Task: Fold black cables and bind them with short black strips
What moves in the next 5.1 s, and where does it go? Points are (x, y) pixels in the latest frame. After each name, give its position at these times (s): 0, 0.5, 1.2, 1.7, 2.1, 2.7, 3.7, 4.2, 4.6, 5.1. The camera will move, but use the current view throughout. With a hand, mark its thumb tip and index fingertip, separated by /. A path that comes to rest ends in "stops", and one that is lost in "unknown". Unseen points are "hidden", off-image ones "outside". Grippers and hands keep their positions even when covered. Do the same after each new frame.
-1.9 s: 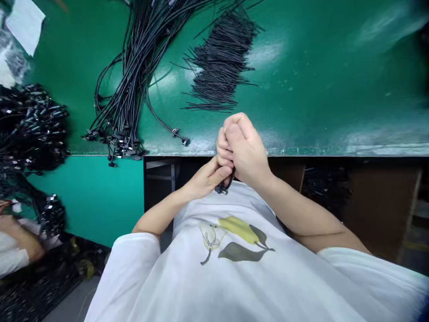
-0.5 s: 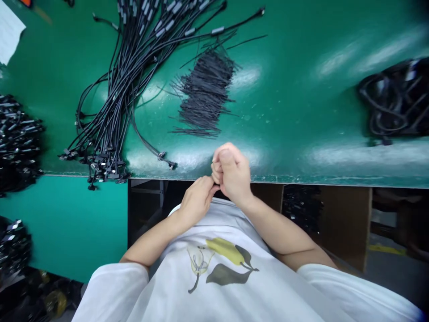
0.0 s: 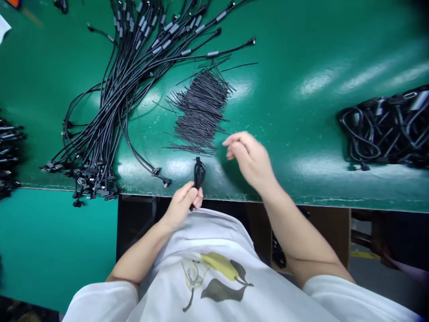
black cable: (198, 179) (194, 178) (206, 192) (202, 224) (210, 194) (203, 209) (220, 197) (213, 185) (208, 218) (272, 143)
short black twist tie: hidden (250, 154) hidden hidden hidden (202, 212) (208, 197) (212, 190) (208, 218) hidden
left hand: (201, 186)/(201, 197) (194, 188)/(198, 182) (198, 205)/(207, 208) (207, 219)/(205, 226) (207, 210)/(216, 201) (200, 215)/(210, 218) (221, 241)/(230, 253) (216, 201)/(222, 192) (213, 231)/(205, 231) (152, 177)/(134, 159)
right hand: (225, 144)/(222, 147) (252, 156)/(252, 154) (200, 220)/(198, 214) (213, 222)/(218, 220) (211, 205)/(213, 210) (204, 216)/(210, 221) (219, 193)/(229, 203) (214, 193)/(221, 195) (213, 214)/(209, 212) (292, 155)/(283, 148)

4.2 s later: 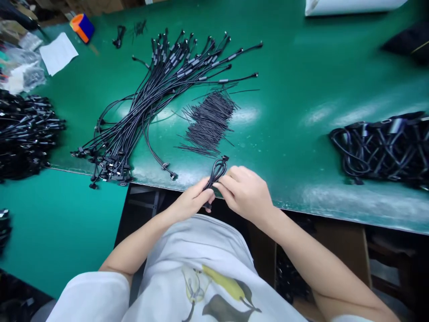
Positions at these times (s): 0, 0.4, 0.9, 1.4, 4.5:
black cable: (214, 177) (207, 202) (267, 148) hidden hidden
black cable: hidden hidden hidden (136, 170) (167, 169)
short black twist tie: (212, 182) (207, 202) hidden hidden hidden
left hand: (215, 190)/(221, 187) (210, 211)/(203, 216) (162, 168)/(149, 151) (140, 151)/(127, 132) (152, 187)/(162, 180)
right hand: (214, 182)/(221, 188) (212, 197)/(208, 199) (283, 158)/(277, 154) outside (199, 202)/(205, 203)

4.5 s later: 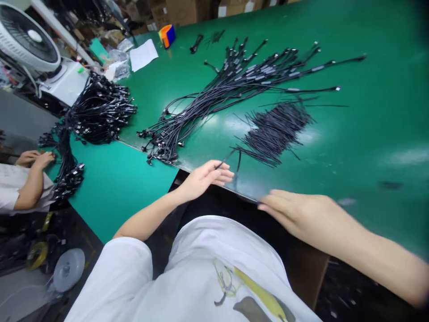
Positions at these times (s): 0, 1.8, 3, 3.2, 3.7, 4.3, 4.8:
black cable: (237, 161) (215, 164) (250, 204) (253, 211) (253, 210) (272, 196) (259, 179)
left hand: (223, 172)/(225, 171) (204, 161)/(213, 169) (254, 220)/(241, 233) (251, 211)/(238, 227) (256, 207)/(254, 220) (272, 201)/(263, 214) (257, 182)/(251, 193)
right hand: (270, 200)/(268, 205) (290, 203)/(274, 199) (267, 180)/(241, 191) (276, 174)/(251, 196) (271, 168)/(257, 192) (285, 162)/(267, 180) (303, 157)/(308, 160)

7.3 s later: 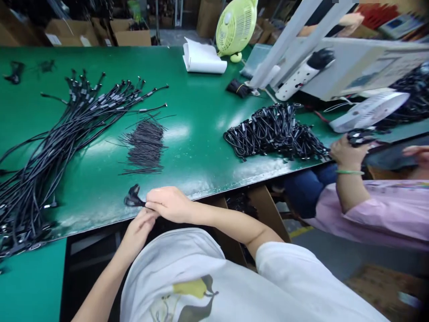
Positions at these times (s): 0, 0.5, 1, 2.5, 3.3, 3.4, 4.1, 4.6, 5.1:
black cable: (137, 199) (150, 197) (134, 193) hidden hidden hidden hidden hidden hidden
black cable: hidden hidden hidden hidden (35, 82) (8, 64) outside (116, 201) (80, 195)
short black twist tie: (148, 206) (150, 204) (139, 200) hidden hidden hidden hidden hidden hidden
left hand: (153, 215)/(161, 217) (151, 213)/(155, 209) (144, 204)/(145, 186) (45, 188)/(46, 182) outside outside unknown
right hand: (145, 205)/(153, 210) (151, 200)/(158, 208) (144, 207)/(142, 191) (153, 136)/(151, 135) (67, 70)/(56, 65) (70, 60)/(54, 52) outside (129, 185)/(137, 180) (164, 170)/(157, 168)

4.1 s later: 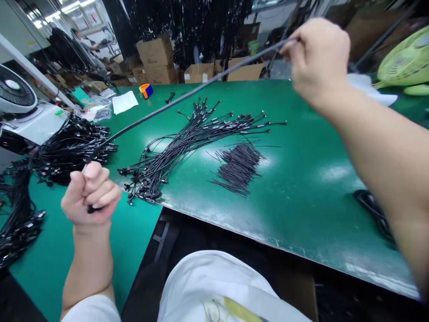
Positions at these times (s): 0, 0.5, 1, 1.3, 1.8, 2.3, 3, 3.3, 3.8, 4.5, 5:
black cable: (214, 80) (224, 203) (200, 185) (201, 185) (225, 209) (230, 200) (236, 230) (240, 238) (243, 237) (223, 196) (235, 201)
short black twist tie: hidden hidden hidden hidden hidden hidden hidden hidden hidden (265, 176) (269, 185)
left hand: (83, 168)/(93, 174) (213, 213)/(220, 221) (165, 185)/(178, 183) (175, 188)/(187, 183) (223, 217)/(225, 226) (216, 206)/(215, 222) (239, 245)/(234, 246) (244, 239)/(240, 247) (245, 231)/(244, 245) (230, 203)/(226, 213) (237, 203)/(237, 204)
right hand: (283, 52)/(273, 57) (240, 197)/(241, 195) (271, 199)/(259, 193) (279, 206)/(263, 197) (234, 215)/(232, 205) (235, 202)/(232, 206) (240, 207)/(234, 213) (255, 198)/(234, 209) (244, 192)/(241, 205) (264, 181)/(267, 182) (271, 193)/(273, 197)

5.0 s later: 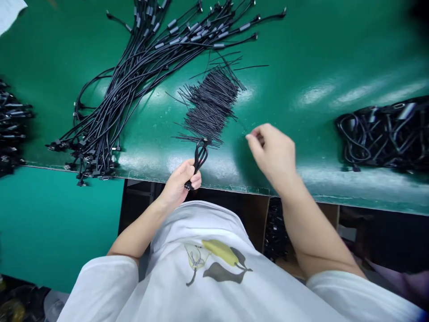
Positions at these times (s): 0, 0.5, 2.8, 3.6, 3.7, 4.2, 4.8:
black cable: (198, 161) (214, 169) (193, 183) (201, 175) (200, 176) (218, 173) (215, 183)
short black twist tie: (242, 128) hidden hidden (199, 181) (198, 181) (214, 178) (214, 183)
left hand: (198, 165)/(203, 163) (198, 182)/(204, 185) (195, 185)/(204, 199) (197, 169)/(214, 170) (192, 163)/(215, 170) (211, 185)/(214, 177) (212, 184)/(213, 177)
right hand: (243, 139)/(245, 142) (200, 193)/(199, 194) (193, 194)/(201, 202) (199, 187)/(207, 169) (197, 191)/(208, 159) (215, 167)/(218, 151) (219, 187)/(224, 180)

